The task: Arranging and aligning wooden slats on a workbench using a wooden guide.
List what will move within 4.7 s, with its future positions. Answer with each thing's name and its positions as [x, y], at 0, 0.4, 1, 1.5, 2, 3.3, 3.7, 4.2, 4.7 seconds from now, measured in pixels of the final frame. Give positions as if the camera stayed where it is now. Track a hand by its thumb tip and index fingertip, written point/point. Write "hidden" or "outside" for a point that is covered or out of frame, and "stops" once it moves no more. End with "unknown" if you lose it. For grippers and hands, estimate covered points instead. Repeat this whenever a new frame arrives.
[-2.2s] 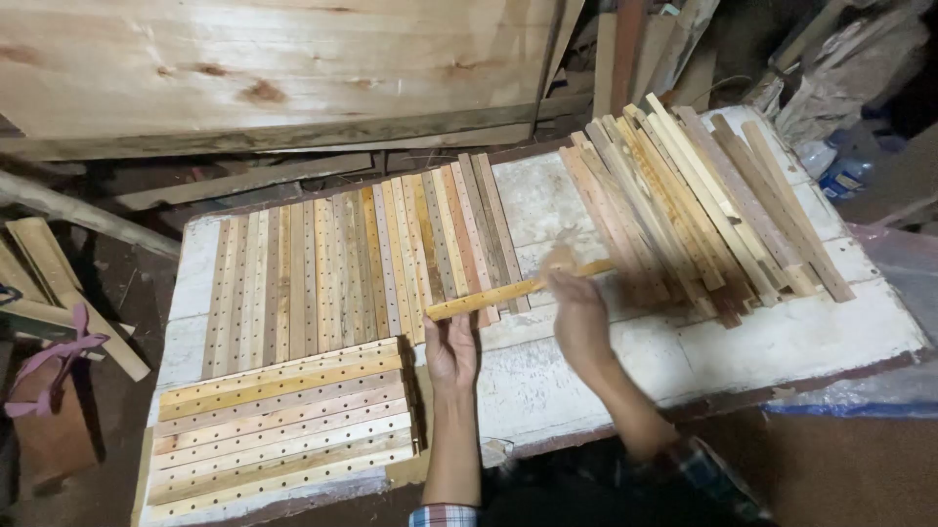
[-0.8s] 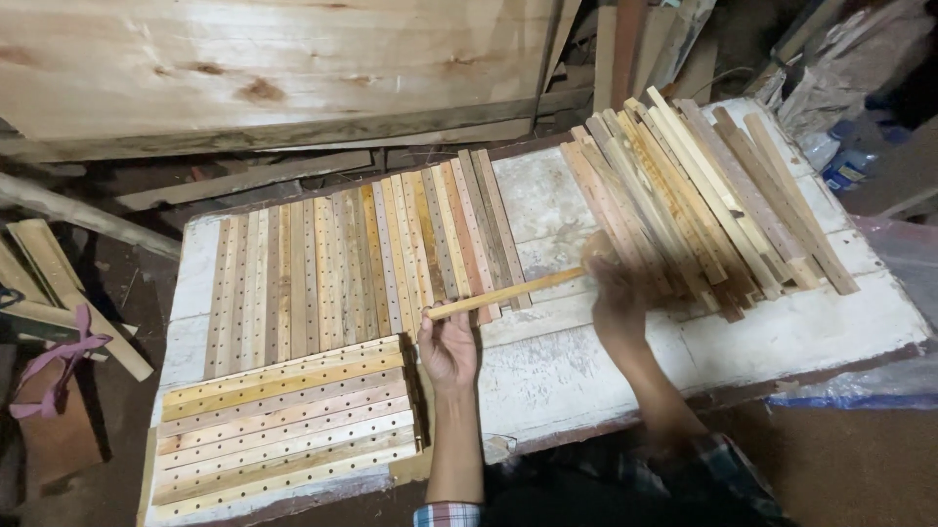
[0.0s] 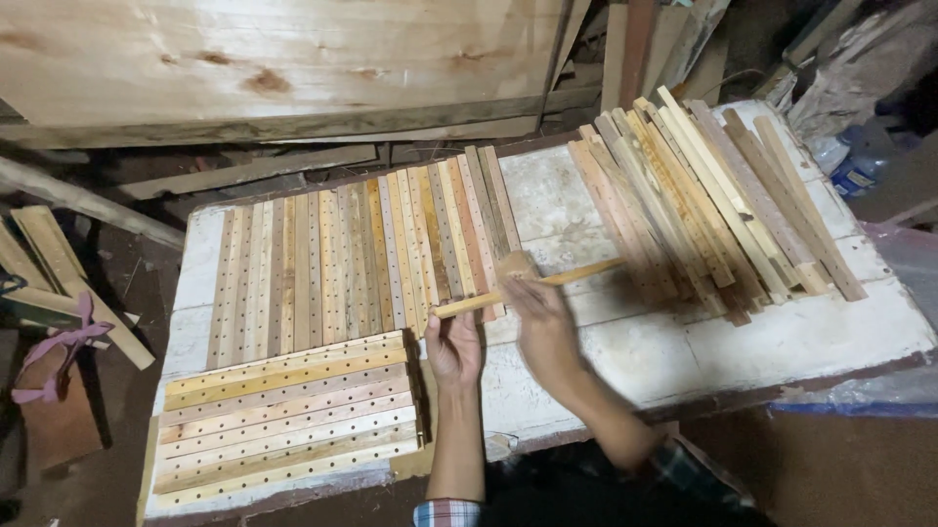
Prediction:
yellow wooden slat with holes: [529, 287] [529, 288] [527, 289] [529, 287] [527, 287] [445, 360] [313, 471] [295, 473] [293, 474]
round tan sanding disc: [517, 274] [564, 265] [584, 262] [561, 266] [570, 263] [581, 312] [475, 392] [434, 416] [437, 416]
left hand: [435, 316]/[435, 311] [434, 317]/[434, 315] [433, 316]/[434, 313] [431, 316]/[432, 311] [431, 315]/[431, 306] [336, 383]/[333, 384] [174, 510]/[164, 513] [166, 514]/[170, 500] [192, 490]/[157, 513]
right hand: [521, 310]/[501, 286] [566, 297]/[550, 277] [589, 283]/[573, 262] [567, 300]/[548, 275] [582, 293]/[561, 272] [609, 314]/[600, 310] [524, 385]/[507, 386] [459, 401]/[441, 384] [465, 401]/[447, 383]

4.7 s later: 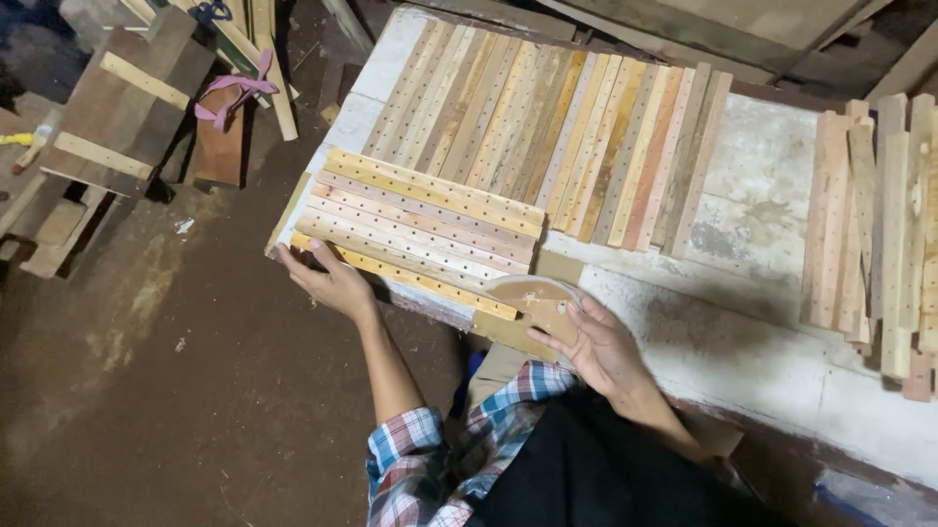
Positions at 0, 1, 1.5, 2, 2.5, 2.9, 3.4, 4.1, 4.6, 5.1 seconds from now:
pinkish wooden slat with holes: [815, 220] [815, 220] [787, 208] [703, 237] stops
round tan sanding disc: [536, 303] [798, 322] [744, 288] [790, 255] [705, 218] [685, 209] [770, 246] [758, 226] [802, 247] [742, 219]
left hand: [317, 243]/[284, 245] [770, 315]/[785, 283] [733, 307]/[725, 263] [616, 223]/[610, 208] [593, 210]/[610, 196] [585, 206]/[599, 193] [589, 205]/[601, 190] [594, 203]/[604, 190] [593, 210]/[604, 198] [594, 213]/[603, 207]
right hand: [573, 305]/[559, 281] [836, 345]/[838, 329] [795, 326]/[778, 315] [820, 283]/[824, 278] [684, 258]/[677, 225] [670, 249]/[660, 212] [749, 273]/[753, 242] [742, 263]/[739, 226] [775, 285]/[778, 266] [728, 261]/[716, 227]

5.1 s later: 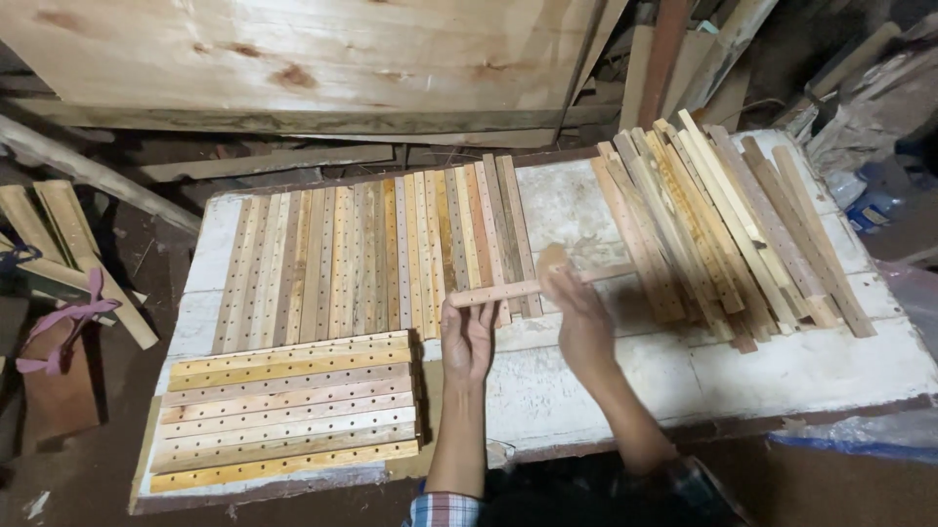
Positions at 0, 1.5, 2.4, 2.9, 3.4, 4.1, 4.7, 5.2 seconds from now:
round tan sanding disc: [555, 268] [592, 262] [600, 259] [589, 259] [594, 257] [597, 263] [614, 263] [523, 272]
right hand: [564, 304]/[541, 282] [602, 290]/[588, 272] [603, 289]/[601, 269] [599, 296]/[588, 276] [595, 285]/[584, 266] [581, 294]/[566, 275] [620, 303]/[603, 272] [528, 317]/[515, 297]

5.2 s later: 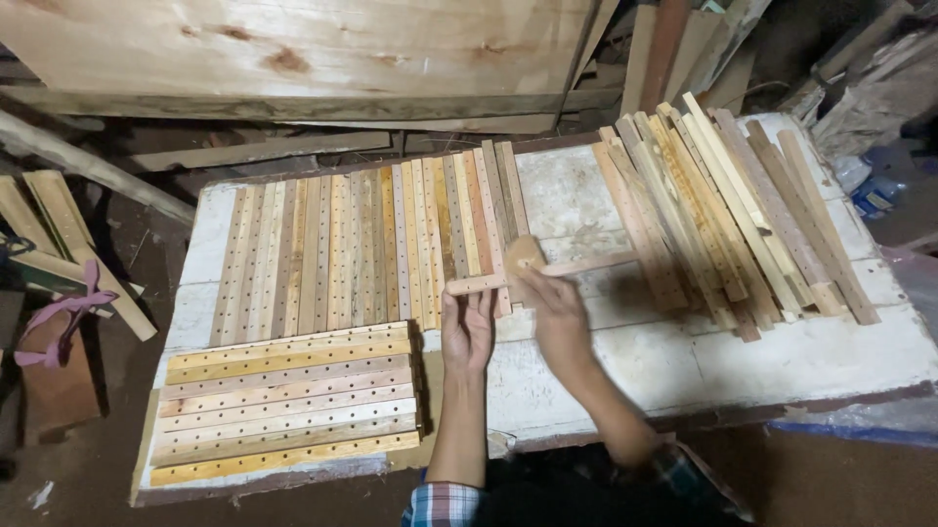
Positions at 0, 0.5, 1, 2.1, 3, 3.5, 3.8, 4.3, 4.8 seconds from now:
round tan sanding disc: [525, 261] [468, 266] [580, 252] [600, 251] [619, 254] [559, 259] [549, 259] [616, 250] [592, 252]
right hand: [530, 306]/[516, 287] [497, 301]/[483, 287] [579, 282]/[564, 267] [603, 277]/[593, 261] [614, 288]/[603, 266] [567, 297]/[548, 276] [549, 296]/[535, 277] [611, 281]/[606, 261] [601, 280]/[587, 261]

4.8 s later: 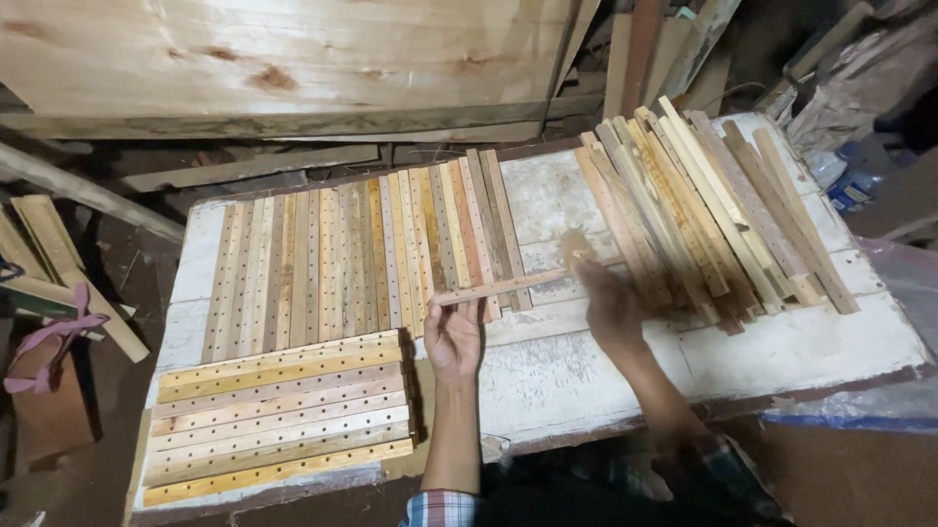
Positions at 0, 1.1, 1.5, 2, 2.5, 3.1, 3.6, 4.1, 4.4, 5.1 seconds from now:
round tan sanding disc: [579, 255] [540, 264] [478, 273] [601, 257] [589, 265] [585, 264] [490, 274] [465, 279] [578, 258] [573, 262]
left hand: [437, 304]/[434, 306] [438, 305]/[435, 305] [440, 305]/[437, 307] [437, 302]/[436, 291] [433, 302]/[432, 285] [437, 305]/[437, 289] [443, 304]/[442, 291] [445, 304]/[445, 290] [442, 307]/[442, 303] [440, 308]/[439, 294]
right hand: [589, 282]/[575, 263] [560, 299]/[533, 279] [490, 315]/[468, 304] [610, 283]/[601, 262] [591, 298]/[578, 274] [590, 298]/[577, 280] [502, 316]/[479, 296] [474, 323]/[455, 306] [591, 294]/[578, 273] [583, 303]/[565, 280]

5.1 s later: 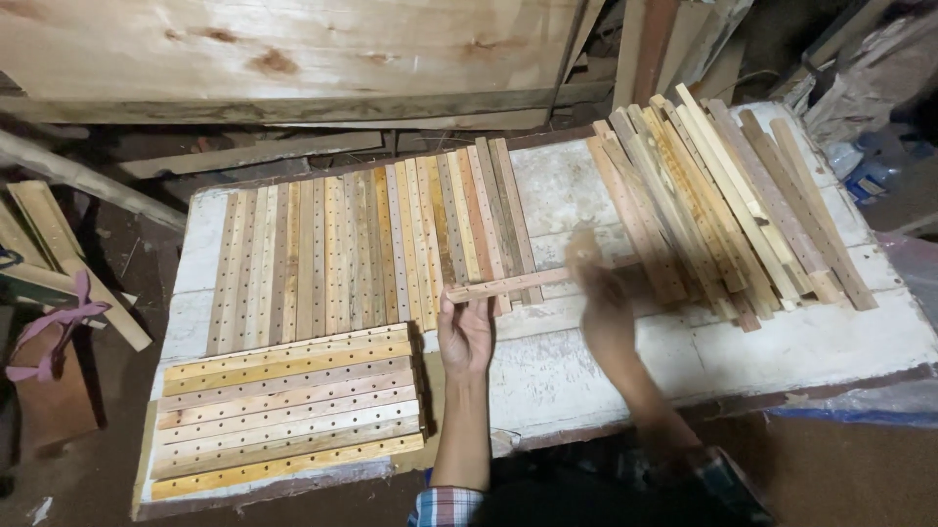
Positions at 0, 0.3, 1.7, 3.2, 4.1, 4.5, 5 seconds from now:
round tan sanding disc: [583, 252] [511, 263] [538, 258] [615, 251] [494, 271] [607, 256] [513, 267]
right hand: [593, 294]/[575, 270] [520, 307]/[498, 286] [536, 294]/[521, 275] [602, 274]/[601, 256] [509, 312]/[482, 294] [611, 292]/[601, 269] [528, 307]/[504, 288]

